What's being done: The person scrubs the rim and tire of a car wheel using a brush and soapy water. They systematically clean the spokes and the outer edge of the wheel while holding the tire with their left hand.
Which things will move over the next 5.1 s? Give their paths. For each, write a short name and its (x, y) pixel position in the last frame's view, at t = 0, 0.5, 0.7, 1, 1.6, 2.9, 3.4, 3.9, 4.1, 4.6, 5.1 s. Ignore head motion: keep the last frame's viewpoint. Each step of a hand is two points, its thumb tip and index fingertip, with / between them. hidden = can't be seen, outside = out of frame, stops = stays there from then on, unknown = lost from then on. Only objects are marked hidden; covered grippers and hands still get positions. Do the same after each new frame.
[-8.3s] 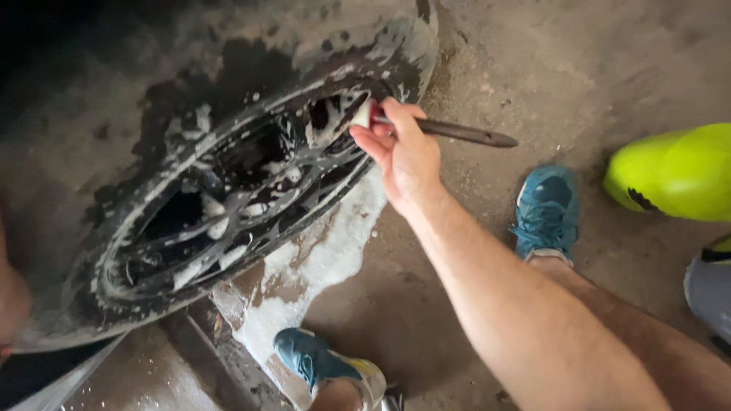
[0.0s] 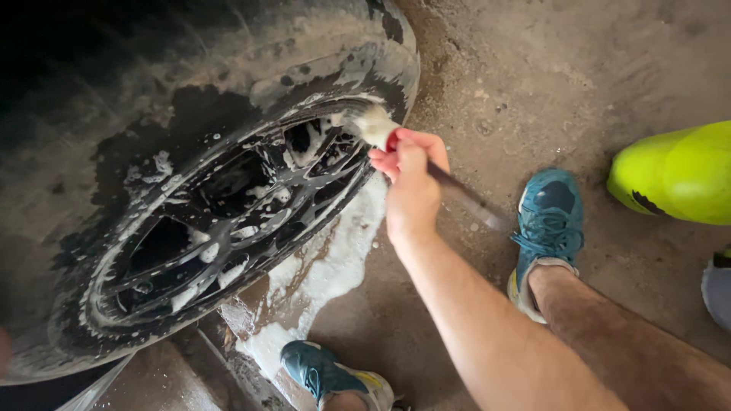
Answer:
detailing brush with black handle and red collar: (433, 170) (256, 319) (432, 176) (293, 288) (374, 222) (400, 198) (445, 172) (268, 308) (287, 303) (322, 260) (321, 209)
right hand: (404, 141)/(392, 136) (218, 271)/(201, 286) (387, 151)/(376, 143) (256, 244)/(240, 255) (344, 180)/(339, 182) (355, 151)/(343, 168) (409, 141)/(406, 141) (218, 284)/(221, 262) (233, 266)/(221, 246) (259, 233)/(253, 231) (280, 191)/(271, 194)

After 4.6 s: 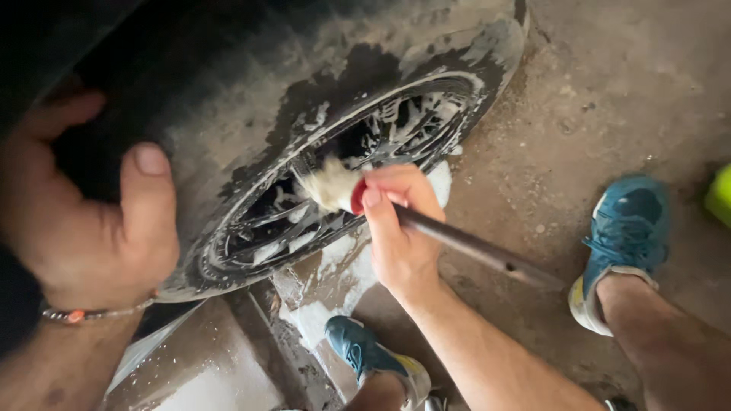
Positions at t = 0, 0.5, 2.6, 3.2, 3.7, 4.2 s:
detailing brush with black handle and red collar: (425, 225) (415, 181) (430, 228) (386, 252) (371, 275) (329, 280)
left hand: (145, 148)/(91, 105) (140, 154)/(82, 97) (141, 142)/(82, 92) (143, 141)/(86, 101) (166, 136)/(120, 97) (197, 128)/(139, 93)
right hand: (371, 192)/(362, 190) (379, 159)/(370, 161) (397, 196)/(400, 201) (345, 228)/(342, 231) (331, 232)/(337, 233) (292, 242)/(293, 241)

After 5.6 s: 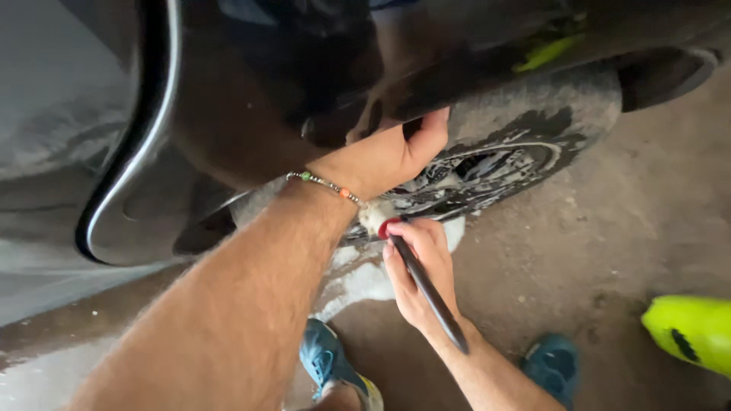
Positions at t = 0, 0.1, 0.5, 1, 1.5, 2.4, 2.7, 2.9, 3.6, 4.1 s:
detailing brush with black handle and red collar: (412, 267) (399, 241) (395, 241) (399, 264) (398, 231) (388, 241) (387, 252) (386, 257) (386, 262) (399, 235)
left hand: (367, 97)/(402, 71) (443, 101)/(418, 43) (443, 97)/(422, 61) (445, 105)/(413, 49) (440, 96)/(418, 75) (424, 97)/(385, 88) (426, 97)/(395, 53) (425, 98)/(392, 39) (429, 101)/(402, 52) (429, 99)/(402, 74)
right hand: (391, 246)/(390, 225) (385, 227)/(382, 210) (368, 218)/(369, 202) (365, 233)/(364, 222) (382, 210)/(369, 210) (374, 223)/(364, 222) (379, 231)/(369, 227) (375, 233)/(366, 229) (375, 240)/(368, 235) (382, 214)/(381, 207)

